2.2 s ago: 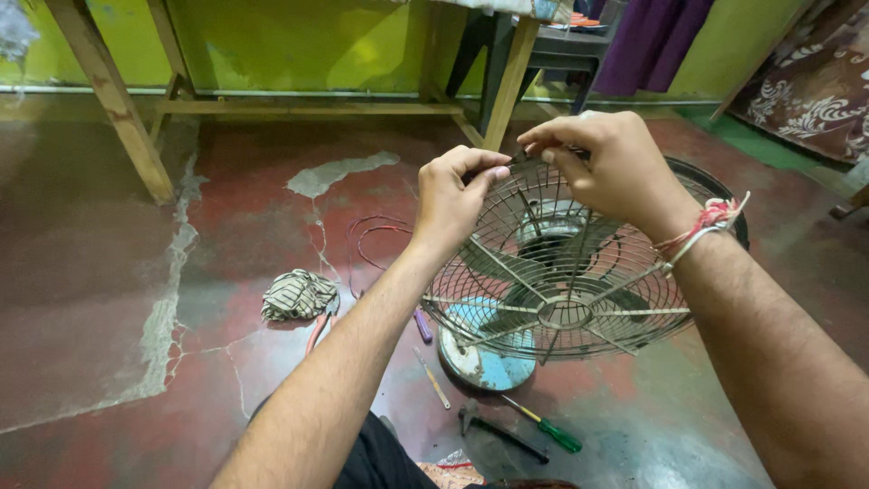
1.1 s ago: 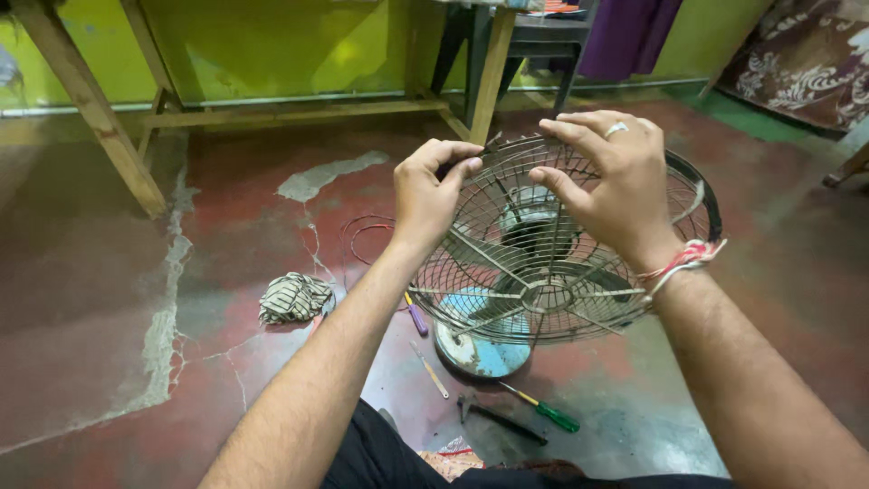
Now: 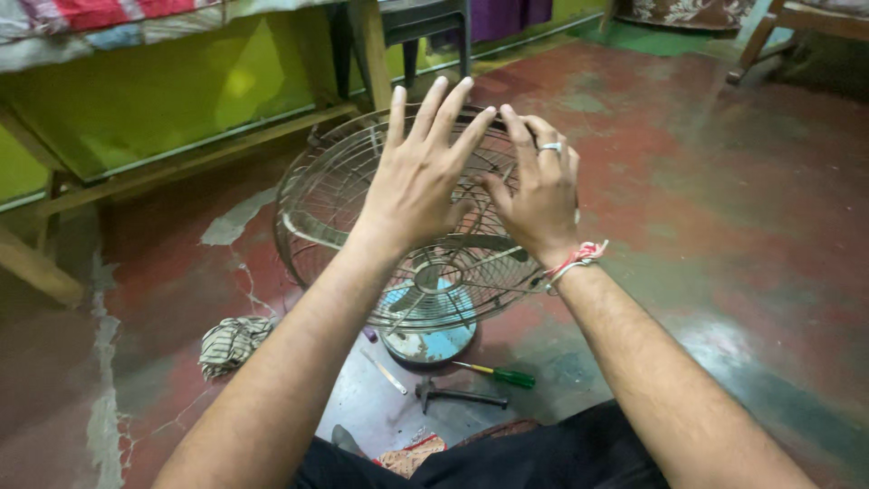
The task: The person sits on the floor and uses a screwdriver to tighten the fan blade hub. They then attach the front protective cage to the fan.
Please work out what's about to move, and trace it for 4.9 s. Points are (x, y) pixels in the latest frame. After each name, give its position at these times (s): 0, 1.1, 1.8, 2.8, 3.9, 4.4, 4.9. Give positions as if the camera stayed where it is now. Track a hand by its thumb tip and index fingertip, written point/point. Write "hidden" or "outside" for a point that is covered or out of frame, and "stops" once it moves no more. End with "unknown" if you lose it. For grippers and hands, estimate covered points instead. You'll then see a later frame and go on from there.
front wire fan cage: (424, 251) (437, 238) (440, 239) (441, 248) (429, 262) stops
left hand: (464, 196)/(489, 104) (426, 181)/(479, 124) (423, 181)/(472, 125) (431, 179)/(429, 172) (398, 203)/(411, 170) (355, 179)/(344, 151) (345, 156)/(355, 143)
right hand: (476, 178)/(506, 107) (575, 162)/(571, 150) (573, 186)/(568, 167) (528, 231)/(576, 201) (553, 191)/(556, 202) (553, 185)/(554, 211) (549, 181)/(550, 200)

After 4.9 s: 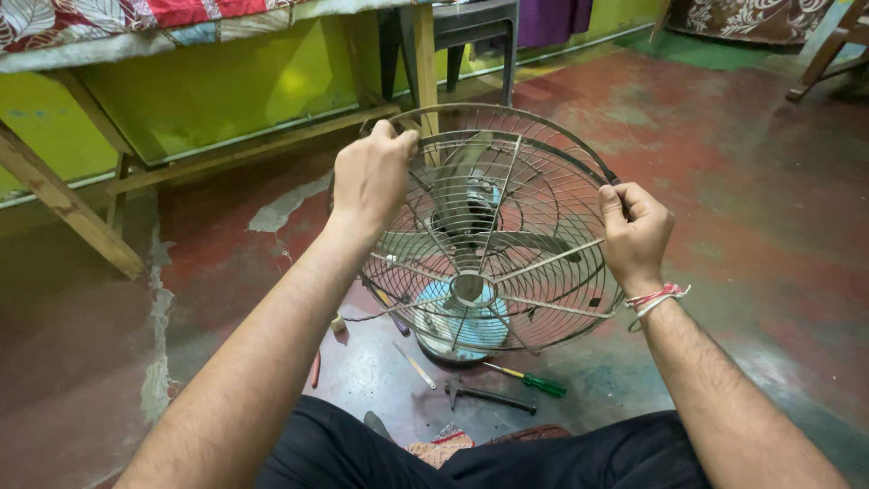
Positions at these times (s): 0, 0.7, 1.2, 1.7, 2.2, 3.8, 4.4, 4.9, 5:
front wire fan cage: (475, 255) (486, 250) (500, 255) (490, 304) (520, 315) (622, 297) (660, 296) (640, 315) (632, 306)
left hand: (403, 152)/(413, 139) (415, 140)/(405, 147) (408, 170)/(402, 173) (406, 255)/(403, 255) (354, 262)/(360, 268) (416, 300)/(408, 313) (476, 317)/(476, 317) (495, 291)/(497, 310) (508, 275)/(505, 292)
right hand: (606, 185)/(605, 204) (603, 172)/(624, 177) (620, 181)/(633, 188) (583, 242)/(598, 245) (609, 268)/(636, 285) (745, 245)/(745, 281) (771, 249)/(775, 283) (748, 249)/(773, 282) (746, 245)/(771, 275)

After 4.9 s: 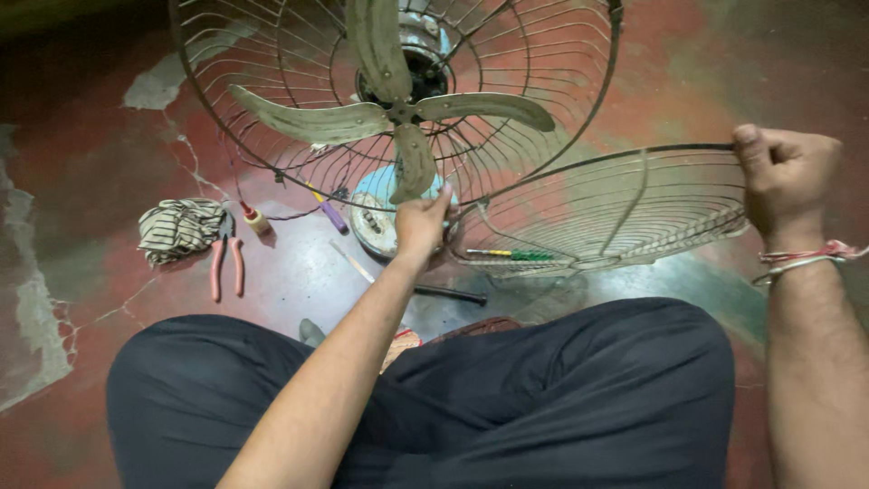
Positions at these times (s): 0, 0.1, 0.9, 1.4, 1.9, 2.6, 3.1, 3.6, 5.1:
front wire fan cage: (611, 217) (607, 208) (602, 229) (548, 220) (455, 217) (422, 223) (432, 234) (426, 237) (441, 231)
left hand: (448, 191)/(450, 214) (465, 173)/(461, 193) (601, 209)/(583, 182) (549, 185)/(526, 166) (428, 147)/(411, 136) (389, 131)/(368, 133) (433, 145)/(406, 130) (432, 142)/(393, 142) (446, 140)/(404, 142)
right hand: (749, 140)/(761, 179) (751, 135)/(764, 171) (665, 132)/(684, 162) (627, 129)/(635, 146) (545, 133)/(557, 118) (490, 108)/(502, 92) (339, 35)/outside (364, 8)/outside outside

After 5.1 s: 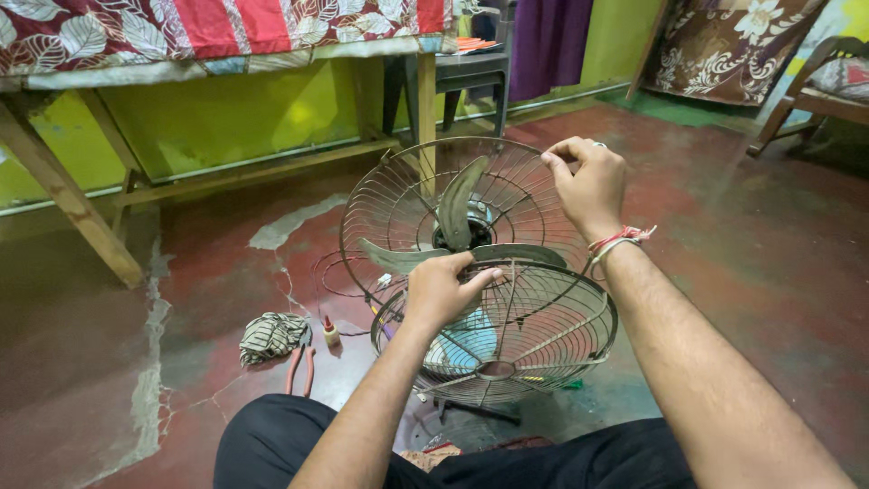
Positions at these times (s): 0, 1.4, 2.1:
front wire fan cage: (496, 333) (621, 346) (730, 396)
left hand: (501, 272)/(472, 274) (598, 278)/(571, 280) (617, 351)/(616, 342)
right hand: (547, 155)/(553, 154) (679, 265)/(679, 278) (672, 310)/(694, 310)

